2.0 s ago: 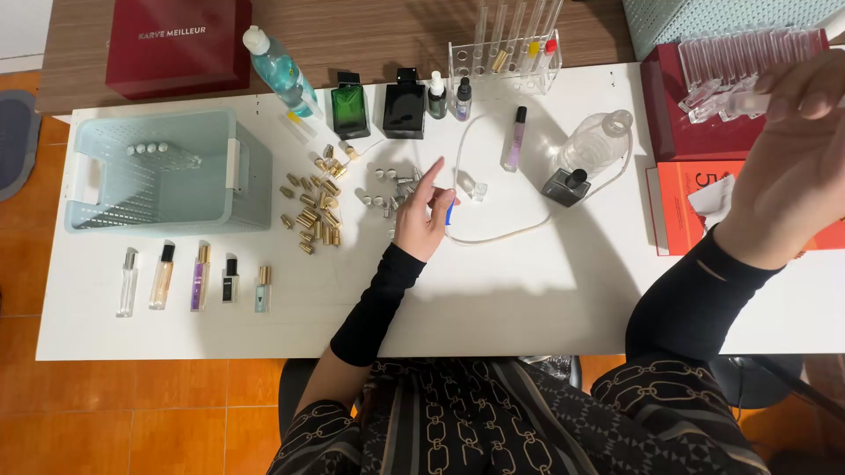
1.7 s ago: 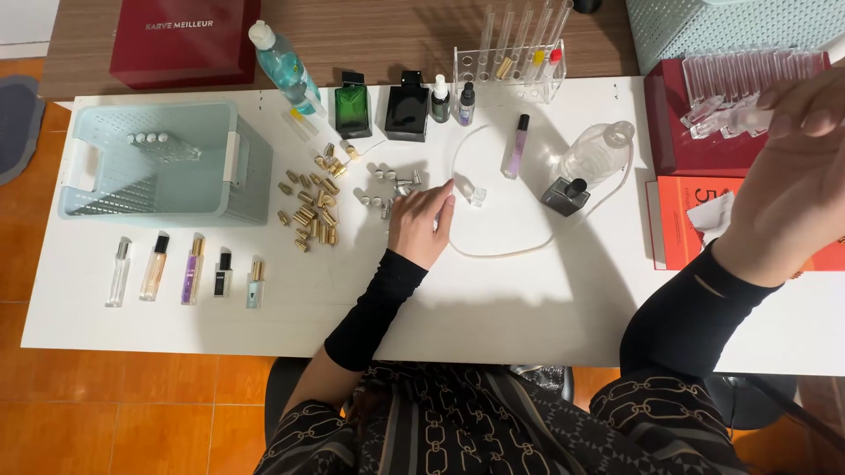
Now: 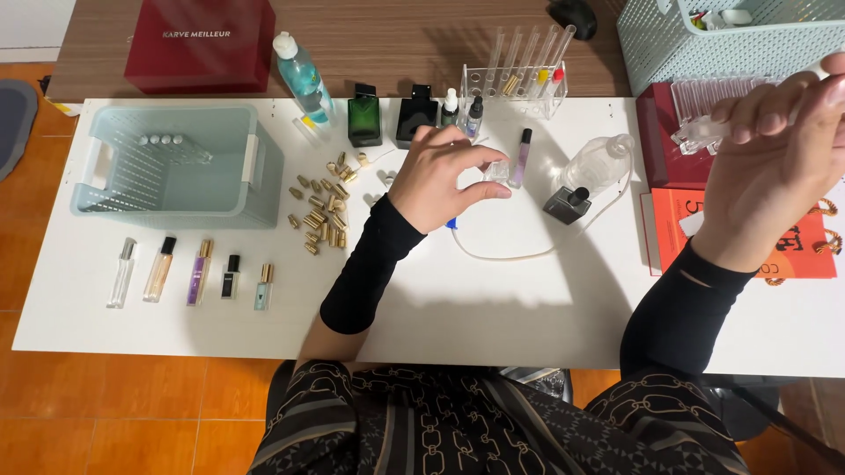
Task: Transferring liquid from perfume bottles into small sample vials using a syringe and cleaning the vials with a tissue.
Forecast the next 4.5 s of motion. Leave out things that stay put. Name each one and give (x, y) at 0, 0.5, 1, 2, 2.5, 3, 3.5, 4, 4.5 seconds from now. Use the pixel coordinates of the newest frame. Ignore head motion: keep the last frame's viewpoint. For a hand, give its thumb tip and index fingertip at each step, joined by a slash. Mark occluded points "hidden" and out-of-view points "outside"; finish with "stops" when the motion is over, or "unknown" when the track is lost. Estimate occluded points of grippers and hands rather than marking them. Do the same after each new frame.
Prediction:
clear plastic syringe: hidden hidden (696, 116) (660, 127) (692, 148) (640, 163) (637, 151) (629, 147) (598, 132)

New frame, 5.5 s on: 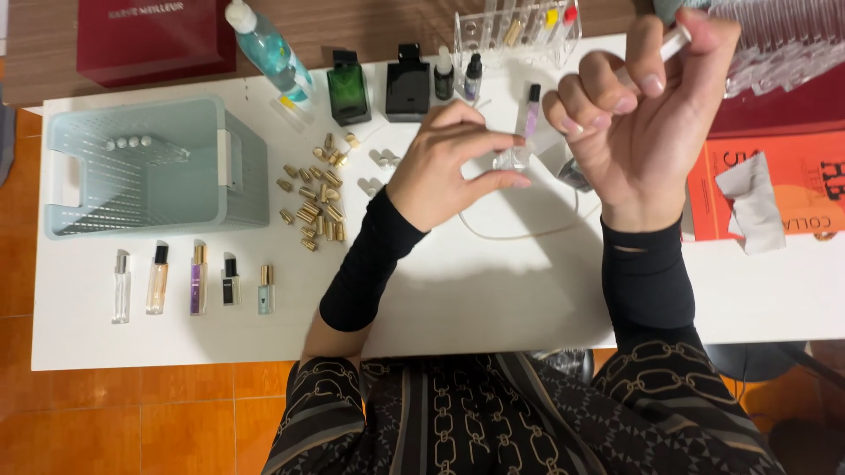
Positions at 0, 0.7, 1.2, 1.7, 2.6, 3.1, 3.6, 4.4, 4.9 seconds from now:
small clear glass vial: (511, 160) (493, 176) (488, 194) (479, 201) (477, 187) (468, 183) (481, 140) stops
clear plastic syringe: (621, 82) (560, 129) (551, 137) (630, 134) (822, 106) (811, 103) (767, 100) (517, 193) (521, 196)
left hand: (522, 187)/(519, 147) (516, 197)/(511, 155) (512, 201)/(504, 159) (509, 204)/(508, 166) (486, 200)/(480, 183) (481, 195)/(477, 177) (430, 179)/(423, 146) (380, 147)/(376, 145) (436, 150)/(421, 140)
right hand: (704, 19)/(657, 106) (618, 62)/(618, 80) (613, 78)/(615, 98) (670, 132)/(705, 106) outside outside (788, 136)/(784, 126) (520, 178)/(514, 167) (526, 186)/(517, 175)

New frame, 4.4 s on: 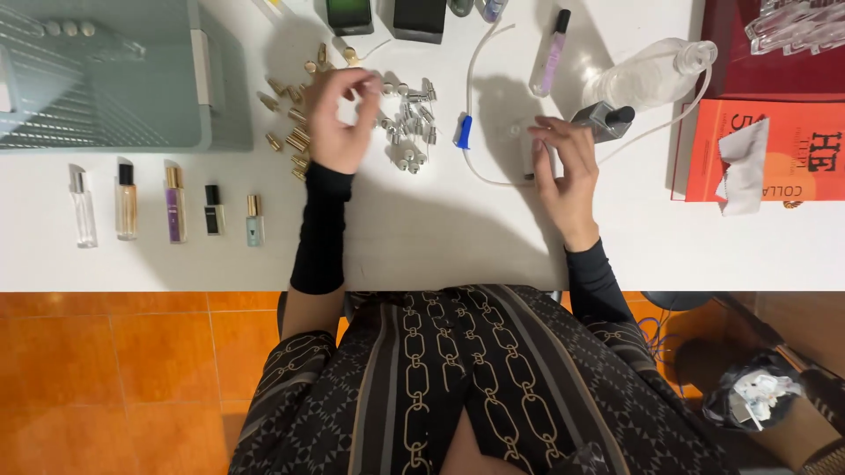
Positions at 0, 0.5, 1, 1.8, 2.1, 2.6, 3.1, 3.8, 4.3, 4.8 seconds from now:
small clear glass vial: (515, 132) (515, 132) (531, 135) (551, 140) (535, 144) (527, 145) (523, 142) (526, 141) (540, 150) (531, 160)
silver spray pump head: hidden (421, 86) (495, 112) (555, 114) (546, 115) (546, 117) (524, 128) (523, 132) (525, 138) (531, 137)
left hand: (375, 86)/(370, 83) (440, 91)/(423, 76) (486, 114)/(500, 85) (501, 157)/(503, 105) (497, 148)/(499, 124) (500, 153)/(508, 125) (502, 150)/(507, 123) (505, 152)/(509, 125) (509, 155)/(514, 126) (510, 161)/(510, 134)
right hand: (538, 143)/(533, 130) (544, 154)/(537, 141) (513, 147)/(517, 118) (558, 119)/(558, 90) (549, 123)/(554, 103) (554, 123)/(555, 99) (529, 138)/(529, 112) (531, 137)/(553, 95) (514, 152)/(551, 93) (528, 147)/(532, 103)

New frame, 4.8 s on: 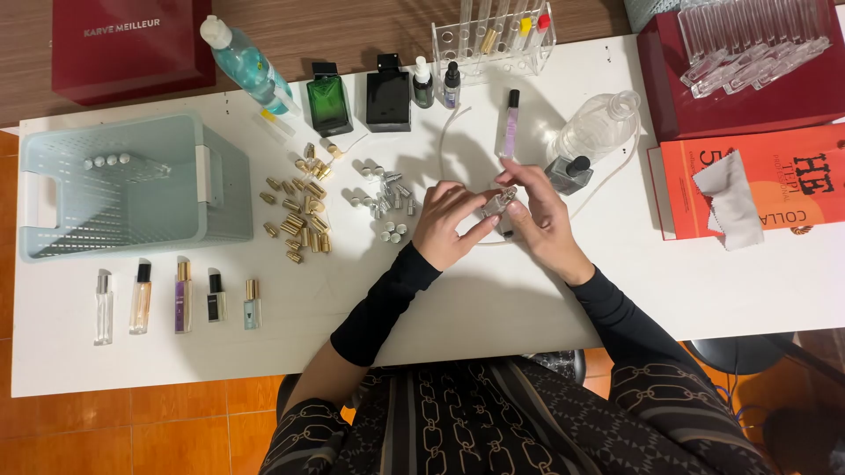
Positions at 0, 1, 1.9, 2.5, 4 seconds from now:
small clear glass vial: (491, 207) (495, 207) (498, 212) (500, 207) (738, 86)
silver spray pump head: (507, 195) (507, 194) (506, 198) (510, 193) (815, 73)
left hand: (495, 220)/(490, 196) (498, 221)/(492, 198) (497, 225)/(497, 201) (499, 223)/(505, 215) (247, 149)/(308, 198)
right hand: (506, 205)/(502, 167) (507, 199)/(496, 187) (511, 204)/(495, 198) (510, 201)/(495, 194) (835, 98)/(777, 71)

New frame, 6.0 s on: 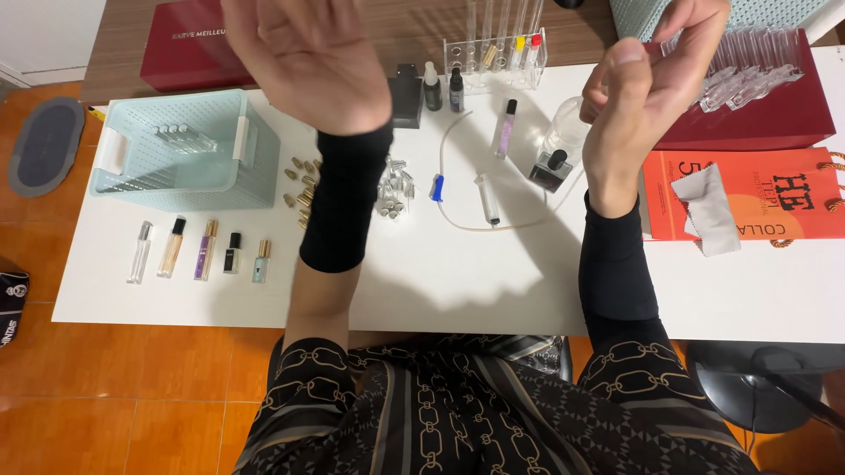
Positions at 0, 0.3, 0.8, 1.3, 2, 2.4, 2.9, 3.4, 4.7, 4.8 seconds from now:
small clear glass vial: hidden hidden hidden hidden hidden (507, 133) hidden hidden (451, 122) (454, 124)
silver spray pump head: hidden hidden hidden hidden hidden (506, 124) hidden hidden (457, 104) (459, 107)
left hand: (238, 12)/outside outside/(426, 37) (491, 66)/(458, 81) (476, 30)/(433, 71) (443, 116)/(442, 104) (512, 153)/(507, 114) (366, 101)/(360, 124) (353, 101)/(336, 122) (453, 139)/(448, 120) (455, 141)/(451, 121)
right hand: (631, 40)/(658, 36) (660, 38)/(681, 38) (635, 53)/(655, 65) (641, 52)/(661, 53) (589, 99)/(609, 72) (533, 112)/(544, 52) (421, 136)/(416, 130) (405, 223)/(403, 204) (488, 69)/(500, 67) (483, 69)/(492, 69)

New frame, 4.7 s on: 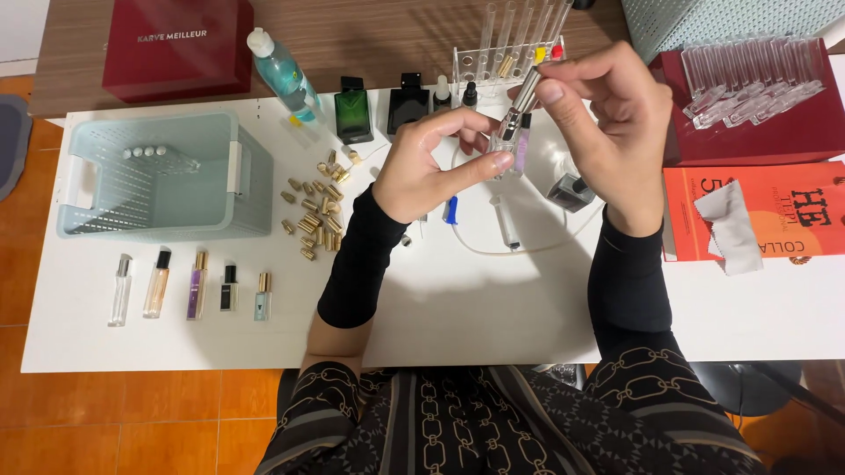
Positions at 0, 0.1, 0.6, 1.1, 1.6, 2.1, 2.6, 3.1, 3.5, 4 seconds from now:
small clear glass vial: (502, 145) (504, 148) (490, 147) (495, 138) (495, 139) (498, 109) (462, 83) (480, 94) (482, 86) (483, 108)
silver cylindrical vial cap: (527, 91) (523, 99) (499, 99) (502, 87) (504, 89) (495, 72) (450, 39) (471, 52) (474, 40) (482, 61)
white tissue: (729, 227) (729, 227) (729, 227) (729, 227) (729, 227) (729, 227) (729, 227) (752, 178) (722, 227) (552, 187)
left hand: (505, 166)/(496, 141) (507, 168)/(499, 143) (494, 150)/(489, 126) (485, 142)/(503, 130) (482, 141)/(498, 131) (494, 151)/(469, 50) (471, 125)/(427, 26) (485, 123)/(489, 85) (497, 121)/(458, 17) (505, 143)/(478, 24)
right hand: (549, 87)/(562, 85) (543, 87)/(552, 86) (482, 185)/(512, 73) (492, 163)/(521, 57) (491, 163)/(522, 67) (497, 154)/(523, 55) (701, 192)/(719, 177) (756, 209)/(757, 204) (788, 184)/(771, 189) (563, 135)/(573, 142)

